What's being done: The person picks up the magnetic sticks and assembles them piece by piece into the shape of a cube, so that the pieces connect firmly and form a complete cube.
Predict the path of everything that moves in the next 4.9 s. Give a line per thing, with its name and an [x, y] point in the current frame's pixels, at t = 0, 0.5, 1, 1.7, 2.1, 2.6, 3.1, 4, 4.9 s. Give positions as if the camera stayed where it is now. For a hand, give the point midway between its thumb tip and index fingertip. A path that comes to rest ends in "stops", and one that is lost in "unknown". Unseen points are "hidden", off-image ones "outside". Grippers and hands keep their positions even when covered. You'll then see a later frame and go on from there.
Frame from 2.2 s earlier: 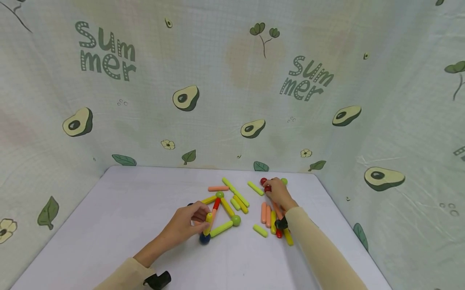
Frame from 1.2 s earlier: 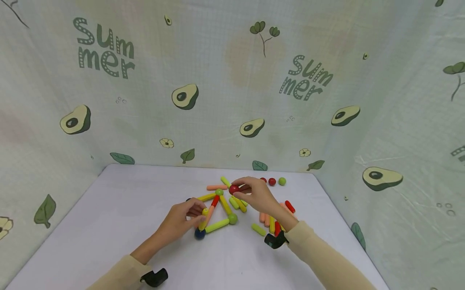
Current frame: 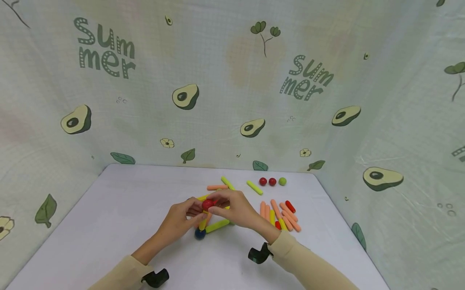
magnetic stick-and-ball frame: [211, 222] [211, 222] [216, 213] stops
long pink magnetic stick: [276, 209] [276, 209] [276, 209] [276, 208] [274, 207] [273, 206] [273, 201] [236, 203] [223, 202]
right hand: [208, 208] [207, 208] [241, 202] [279, 211] [276, 210] [275, 210] [275, 205] [238, 209] [224, 208]

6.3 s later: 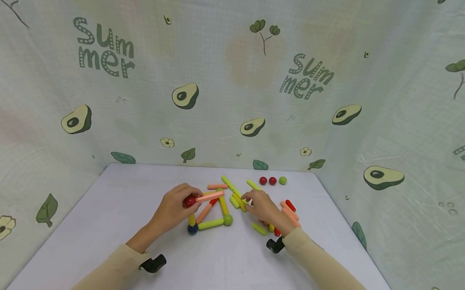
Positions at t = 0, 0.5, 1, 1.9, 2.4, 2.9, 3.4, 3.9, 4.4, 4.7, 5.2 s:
red magnetic ball: [263, 180] [263, 180] [262, 180] [257, 181] [234, 192] [232, 193] stops
left hand: [200, 203] [201, 204] [202, 205] [203, 205] [203, 205] [206, 204] [223, 200] stops
right hand: [243, 206] [246, 201] [261, 182] [257, 184] [234, 195] [231, 197] [230, 197] [234, 197] [241, 205] [243, 207] [248, 208]

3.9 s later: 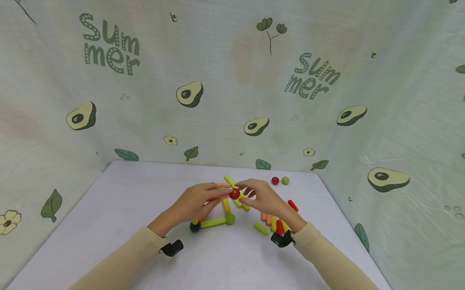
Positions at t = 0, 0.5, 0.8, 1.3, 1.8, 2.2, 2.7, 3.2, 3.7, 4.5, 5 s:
long pink magnetic stick: [222, 197] [221, 196] [222, 196] [222, 196] [222, 196] [222, 196] [222, 198] [217, 198] [217, 198] [213, 194] [213, 193]
yellow magnetic stick: [245, 206] [244, 202] [244, 202] [246, 200] [240, 207] [238, 208] [233, 209] [233, 209] [234, 208] [231, 206] [231, 206]
left hand: [226, 199] [226, 200] [227, 200] [227, 200] [227, 199] [227, 200] [227, 201] [210, 204] [206, 208] [201, 202] [202, 202]
right hand: [238, 196] [244, 205] [246, 206] [251, 207] [243, 214] [238, 213] [231, 210] [231, 212] [237, 213] [260, 231] [257, 232]

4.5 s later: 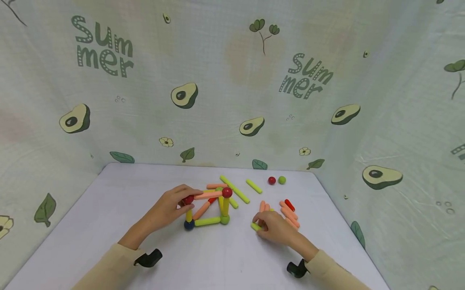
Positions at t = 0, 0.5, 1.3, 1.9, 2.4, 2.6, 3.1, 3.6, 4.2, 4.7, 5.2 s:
short lime magnetic stick: [256, 228] [254, 228] [251, 229] [210, 212] [201, 206] stops
lime magnetic stick: [243, 196] [243, 196] [243, 196] [243, 196] [243, 196] [243, 196] [243, 196] [243, 196] [239, 194] [240, 196] [245, 208]
lime magnetic stick: [227, 182] [227, 182] [227, 182] [227, 182] [227, 182] [227, 182] [227, 182] [227, 182] [227, 182] [230, 187] [234, 197]
right hand: [257, 231] [254, 232] [251, 233] [209, 216] [200, 209] [198, 209] [210, 214] [243, 203] [238, 195] [244, 201] [245, 210]

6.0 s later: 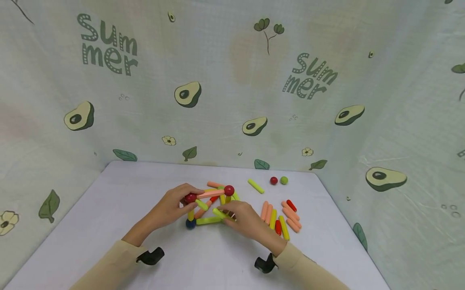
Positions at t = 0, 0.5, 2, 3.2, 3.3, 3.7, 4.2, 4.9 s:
red magnetic ball: [190, 197] [191, 198] [189, 199] [176, 184] [175, 184] [175, 184] [180, 179] [184, 174]
long pink magnetic stick: [211, 193] [211, 194] [210, 194] hidden hidden hidden [186, 186] [185, 185]
red magnetic ball: [229, 191] [229, 190] [229, 191] [205, 203] [205, 203] [205, 203] [197, 206] [187, 205]
yellow magnetic stick: [228, 201] [228, 199] [227, 206] [205, 215] [205, 215] [205, 216] [198, 219] [186, 218]
short lime magnetic stick: [202, 205] [202, 205] [202, 204] [192, 208] [192, 207] [192, 207] [187, 209] hidden
lime magnetic stick: [220, 214] [215, 213] [216, 212] [198, 221] [197, 221] [198, 221] [193, 223] hidden
left hand: [200, 202] [200, 202] [199, 203] [203, 209] [205, 208] [205, 208] [199, 209] [190, 208]
right hand: [220, 218] [213, 217] [228, 217] [204, 225] [206, 225] [222, 203] [222, 213] [220, 223]

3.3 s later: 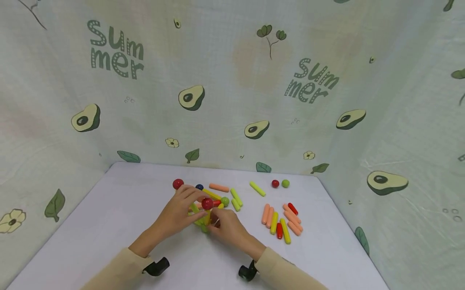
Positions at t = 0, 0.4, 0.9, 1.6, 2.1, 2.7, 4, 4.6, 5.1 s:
red magnetic ball: [178, 184] [178, 185] [183, 180] [187, 175] stops
red magnetic ball: [207, 204] [207, 204] [199, 206] [190, 205] stops
yellow magnetic stick: [207, 216] [207, 217] [200, 220] [188, 219] stops
pink magnetic stick: [219, 188] [219, 188] [219, 188] [219, 188] [219, 188] [219, 188] [223, 192] [224, 193] [229, 197]
left hand: [207, 209] [207, 209] [201, 210] [192, 208] stops
right hand: [208, 226] [224, 204] [224, 215] [221, 225] [244, 204] [270, 188] [246, 203] [237, 201] [243, 205]

